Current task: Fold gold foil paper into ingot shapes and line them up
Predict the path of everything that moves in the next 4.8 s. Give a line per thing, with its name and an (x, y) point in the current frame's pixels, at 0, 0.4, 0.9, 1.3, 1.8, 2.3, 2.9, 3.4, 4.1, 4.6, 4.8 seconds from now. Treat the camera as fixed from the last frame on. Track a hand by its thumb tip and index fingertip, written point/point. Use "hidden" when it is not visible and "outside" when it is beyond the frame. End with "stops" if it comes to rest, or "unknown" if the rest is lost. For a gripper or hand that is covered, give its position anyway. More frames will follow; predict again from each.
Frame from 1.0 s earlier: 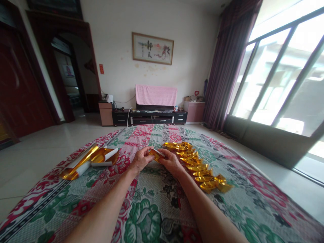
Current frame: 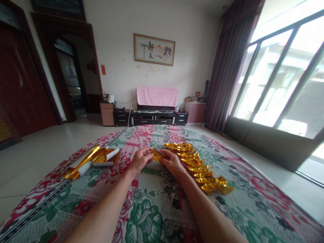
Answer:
left hand: (154, 154)/(153, 149) (150, 155)/(151, 149) (149, 158)/(152, 150) (150, 159)/(152, 153) (151, 159)/(151, 154) (151, 159)/(154, 161) (153, 164)/(155, 167) (156, 163)/(155, 167) (155, 163)/(156, 166) (151, 161)/(152, 163) (148, 161)/(150, 162)
right hand: (161, 159)/(159, 152) (161, 159)/(159, 152) (161, 160)/(157, 154) (161, 161)/(156, 156) (163, 161)/(160, 155) (162, 161)/(160, 157) (163, 161)/(161, 157) (165, 160)/(162, 156) (162, 163)/(159, 162) (159, 162)/(155, 164) (159, 162)/(154, 163)

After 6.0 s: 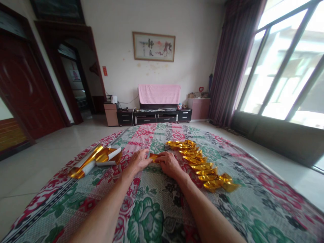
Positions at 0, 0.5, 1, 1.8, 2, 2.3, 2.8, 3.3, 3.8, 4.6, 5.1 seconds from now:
gold foil paper sheet with white backing: (153, 158) (153, 158) (153, 156) (156, 158) (157, 158) (156, 158) (157, 157) (159, 155) (158, 154) (158, 153) (157, 148)
left hand: (151, 159)/(149, 152) (150, 158)/(148, 151) (152, 159)/(148, 151) (151, 159)/(148, 152) (151, 159)/(148, 152) (151, 159)/(150, 153) (152, 156)/(152, 154) (154, 154)/(153, 152) (153, 154)/(153, 153) (152, 147)/(154, 148) (152, 149)/(150, 141)
right hand: (161, 161)/(154, 162) (161, 161)/(154, 161) (157, 160)/(156, 163) (164, 162)/(160, 159) (166, 161)/(162, 154) (164, 158)/(162, 155) (162, 155)/(161, 156) (164, 151)/(163, 151) (162, 157)/(161, 149) (167, 156)/(160, 151) (169, 154)/(165, 146)

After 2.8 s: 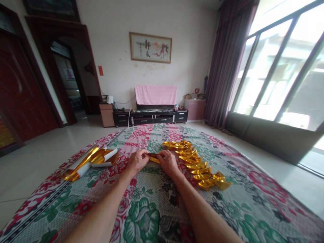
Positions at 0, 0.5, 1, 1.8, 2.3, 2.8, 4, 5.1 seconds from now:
gold foil paper sheet with white backing: (153, 158) (156, 155) (155, 155) (155, 153) (154, 149) (153, 154) (156, 153) (155, 156)
left hand: (149, 156)/(149, 155) (151, 155)/(150, 153) (149, 154)/(150, 153) (149, 148)/(151, 149) (149, 150)/(147, 142) (151, 152)/(150, 143) (155, 151)/(156, 151) (153, 153)/(155, 155)
right hand: (159, 155)/(158, 156) (161, 152)/(159, 151) (159, 158)/(158, 149) (163, 157)/(157, 152) (165, 154)/(161, 146) (157, 154)/(157, 150) (161, 152)/(161, 151) (161, 153)/(160, 152)

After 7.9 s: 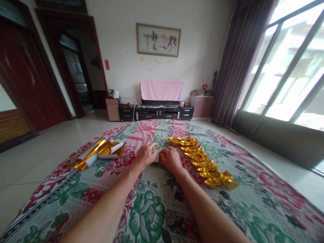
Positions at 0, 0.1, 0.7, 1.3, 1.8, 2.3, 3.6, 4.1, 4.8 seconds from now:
left hand: (156, 151)/(158, 145) (155, 150)/(158, 147) (157, 157)/(161, 159) (157, 158)/(160, 161) (160, 159)/(163, 160) (161, 159)/(163, 159) (160, 159)/(163, 160) (153, 160)/(155, 154) (156, 153)/(153, 153)

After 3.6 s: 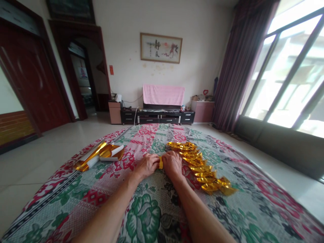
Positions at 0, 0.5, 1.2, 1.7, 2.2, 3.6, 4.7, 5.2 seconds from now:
gold foil paper sheet with white backing: (160, 163) (154, 162) (156, 162) (156, 162) (156, 163) (158, 162) (157, 163) (155, 163)
left hand: (158, 163)/(161, 164) (152, 163)/(154, 158) (155, 156)/(153, 157) (154, 157)/(155, 152) (153, 156)/(154, 155) (155, 158)/(157, 159) (157, 161)/(159, 164) (153, 163)/(155, 166)
right hand: (164, 156)/(162, 158) (161, 163)/(157, 161) (162, 163)/(157, 163) (162, 163)/(159, 165) (162, 163)/(160, 165) (162, 162)/(158, 162) stops

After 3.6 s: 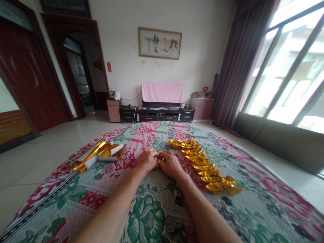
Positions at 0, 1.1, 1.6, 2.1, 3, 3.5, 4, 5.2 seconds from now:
left hand: (156, 157)/(159, 158) (158, 160)/(161, 163) (154, 162)/(156, 165) (150, 160)/(154, 163) (149, 164)/(156, 161) (153, 162)/(155, 161) (148, 161)/(156, 159) (154, 163)/(158, 164)
right hand: (163, 161)/(159, 161) (162, 161)/(158, 159) (161, 160)/(158, 160) (162, 161)/(158, 161) (159, 156)/(158, 159) (158, 157)/(160, 163) (157, 162)/(159, 163) (161, 160)/(157, 160)

